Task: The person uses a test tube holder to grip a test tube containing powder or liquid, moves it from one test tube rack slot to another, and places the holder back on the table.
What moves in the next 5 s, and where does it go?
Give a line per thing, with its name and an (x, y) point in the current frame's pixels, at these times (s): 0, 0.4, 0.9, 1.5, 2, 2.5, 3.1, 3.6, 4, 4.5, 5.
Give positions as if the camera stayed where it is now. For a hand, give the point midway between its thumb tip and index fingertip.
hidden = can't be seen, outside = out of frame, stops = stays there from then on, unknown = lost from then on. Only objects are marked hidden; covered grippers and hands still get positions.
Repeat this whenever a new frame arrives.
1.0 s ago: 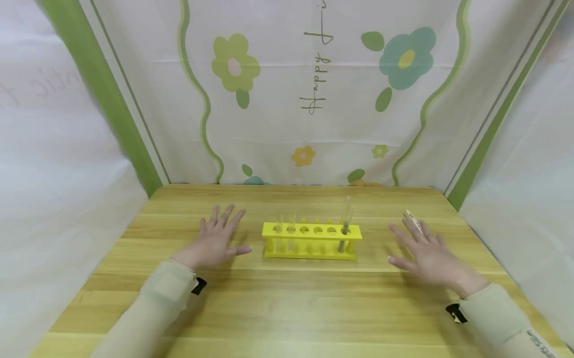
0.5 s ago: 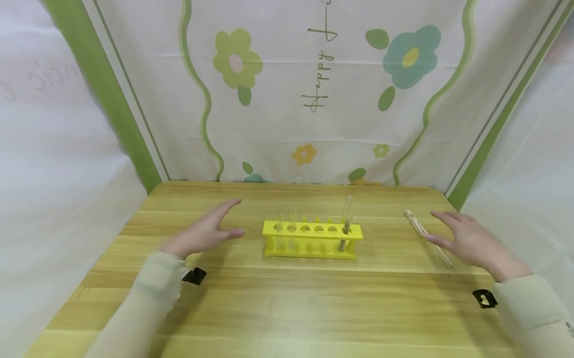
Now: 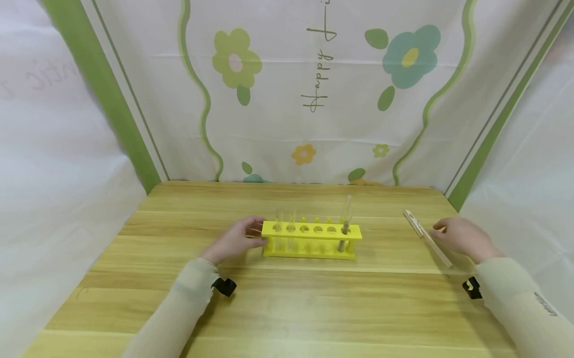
wooden test tube holder: (423, 232) (418, 227) (413, 225) (414, 207) (390, 198) (360, 204) (358, 207) (356, 215) (354, 222) (354, 227) (353, 228)
right hand: (434, 233) (424, 231) (422, 238) (427, 217) (410, 201) (384, 204) (380, 210) (377, 220) (375, 227) (373, 232) (373, 233)

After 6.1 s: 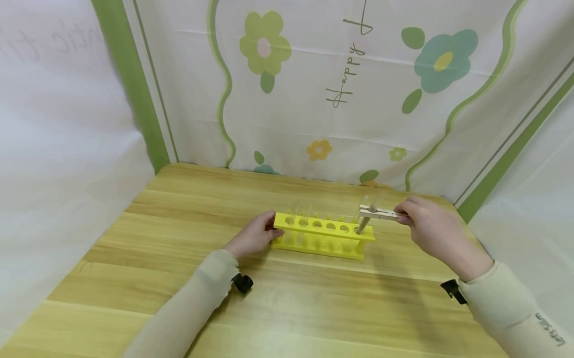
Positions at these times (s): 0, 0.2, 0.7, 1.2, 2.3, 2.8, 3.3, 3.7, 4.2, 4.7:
wooden test tube holder: (387, 214) (389, 210) (393, 197) (390, 195) (374, 204) (370, 210) (366, 216) (363, 221) (361, 225) (361, 226)
glass test tube with dark powder: (369, 214) (371, 209) (376, 198) (372, 197) (358, 203) (354, 208) (351, 215) (349, 219) stops
right hand: (400, 219) (403, 214) (409, 202) (405, 201) (387, 209) (382, 214) (378, 221) (374, 226) (372, 231) (373, 231)

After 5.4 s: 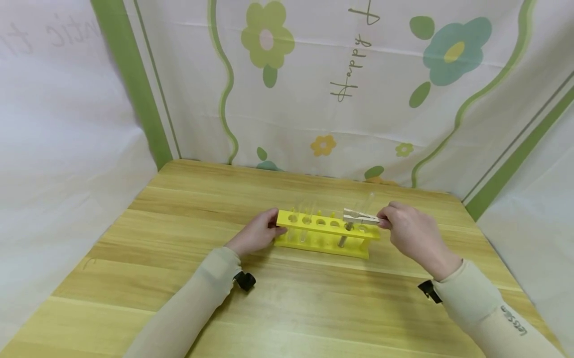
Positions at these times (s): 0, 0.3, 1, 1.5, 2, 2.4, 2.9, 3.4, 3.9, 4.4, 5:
wooden test tube holder: (369, 218) (373, 212) (386, 196) (405, 187) (423, 183) (434, 192) (442, 207) (432, 217) (423, 226) (419, 226) (418, 226)
right hand: (383, 224) (387, 218) (400, 202) (419, 199) (431, 197) (440, 206) (449, 219) unknown

